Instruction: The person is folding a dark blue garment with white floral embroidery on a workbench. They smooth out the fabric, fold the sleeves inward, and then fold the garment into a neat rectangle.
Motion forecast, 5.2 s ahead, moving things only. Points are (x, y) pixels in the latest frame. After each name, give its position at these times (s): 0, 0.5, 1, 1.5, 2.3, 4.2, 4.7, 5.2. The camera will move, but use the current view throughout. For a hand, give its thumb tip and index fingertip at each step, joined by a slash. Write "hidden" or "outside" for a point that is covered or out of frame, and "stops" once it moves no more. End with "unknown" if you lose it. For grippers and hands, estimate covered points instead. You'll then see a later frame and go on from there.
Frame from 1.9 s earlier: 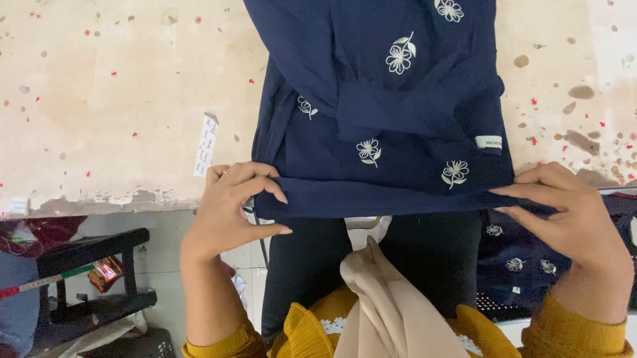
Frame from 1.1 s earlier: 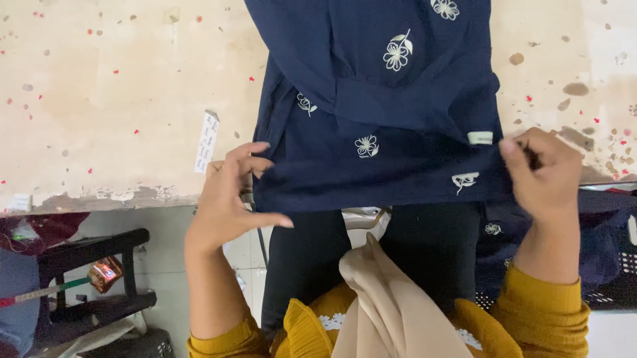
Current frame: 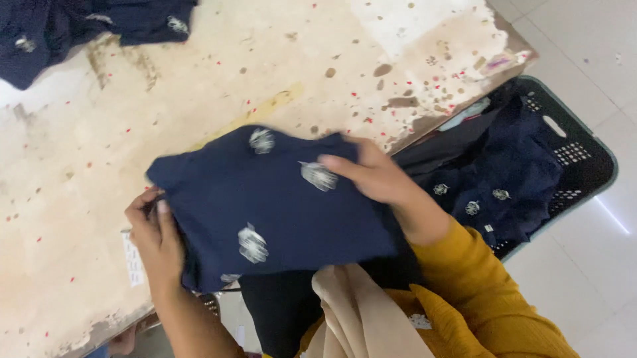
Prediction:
navy shirt with white embroidered flowers: (274, 209) (343, 196) (429, 179) stops
navy shirt with white embroidered flowers: (85, 22) (85, 22) (85, 22) (85, 22) (56, 21) (179, 156) (157, 100) (204, 156)
left hand: (164, 204)/(152, 199) (186, 203)/(165, 186) (194, 206)/(164, 180) (196, 201)/(159, 178) (196, 205)/(160, 184) outside outside (215, 268)/(223, 242)

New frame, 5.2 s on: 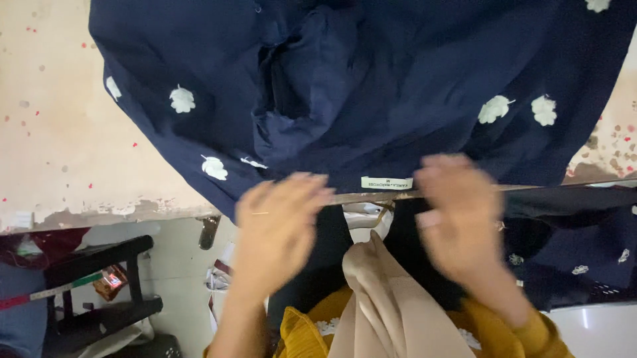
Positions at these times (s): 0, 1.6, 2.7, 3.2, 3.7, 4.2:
navy shirt with white embroidered flowers: (358, 89) (355, 94) (344, 85) (346, 87) (352, 85) (360, 81)
left hand: (306, 215)/(330, 194) (225, 180)/(219, 189) (205, 140)/(223, 162) (188, 148)/(226, 150) (231, 158)/(227, 171) (214, 148)/(203, 172)

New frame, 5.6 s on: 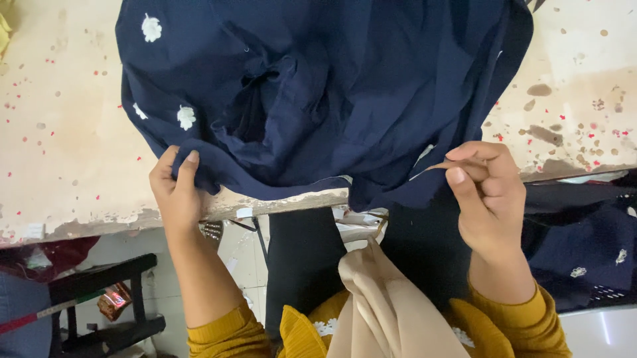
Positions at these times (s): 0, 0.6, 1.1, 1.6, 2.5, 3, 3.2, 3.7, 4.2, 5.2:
navy shirt with white embroidered flowers: (323, 89) (307, 85) (283, 123) (282, 101) (277, 88) (287, 67) (309, 93) (293, 134) (308, 101) (296, 118)
left hand: (193, 154)/(186, 176) (322, 234)/(321, 220) unknown
right hand: (455, 166)/(457, 157) (399, 192)/(384, 162) (539, 185)/(542, 177) outside (547, 60)/(559, 23) unknown

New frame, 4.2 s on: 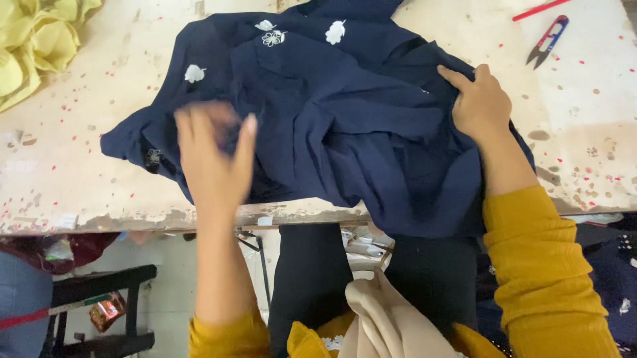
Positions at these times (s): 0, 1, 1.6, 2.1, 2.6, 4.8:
navy shirt with white embroidered flowers: (328, 124) (317, 137) (353, 191) (380, 61) (405, 125) hidden
right hand: (463, 89)/(438, 69) (466, 82)/(447, 65) (386, 158)/(372, 157) unknown

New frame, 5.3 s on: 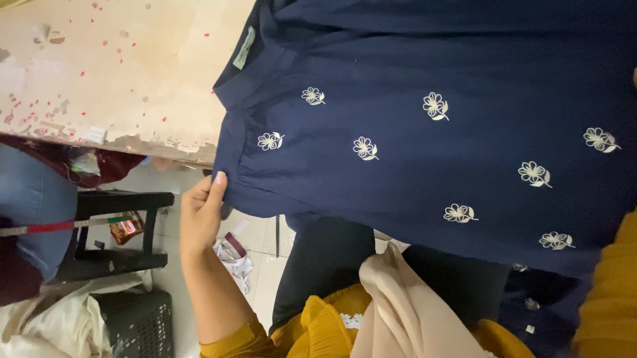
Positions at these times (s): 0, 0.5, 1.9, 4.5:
navy shirt with white embroidered flowers: (428, 119) (437, 109) (460, 105) (438, 83)
left hand: (222, 175)/(236, 189) (236, 87)/(240, 76) (295, 53)/(263, 41) (276, 82)/(267, 56)

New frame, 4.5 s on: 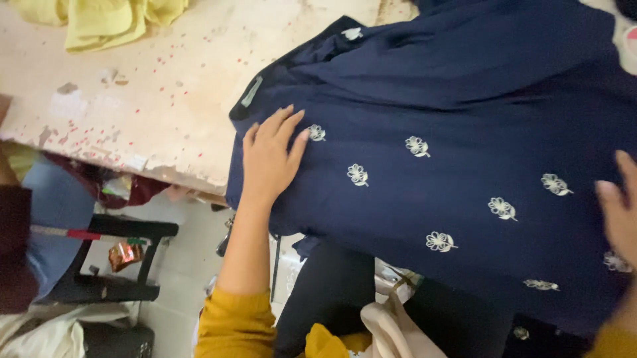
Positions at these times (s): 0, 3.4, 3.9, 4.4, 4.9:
navy shirt with white embroidered flowers: (438, 149) (444, 156) (442, 168) stops
left hand: (303, 136)/(297, 116) (263, 76)/(271, 73) (330, 139)/(335, 128) (334, 172)/(324, 149) (307, 169)/(298, 145)

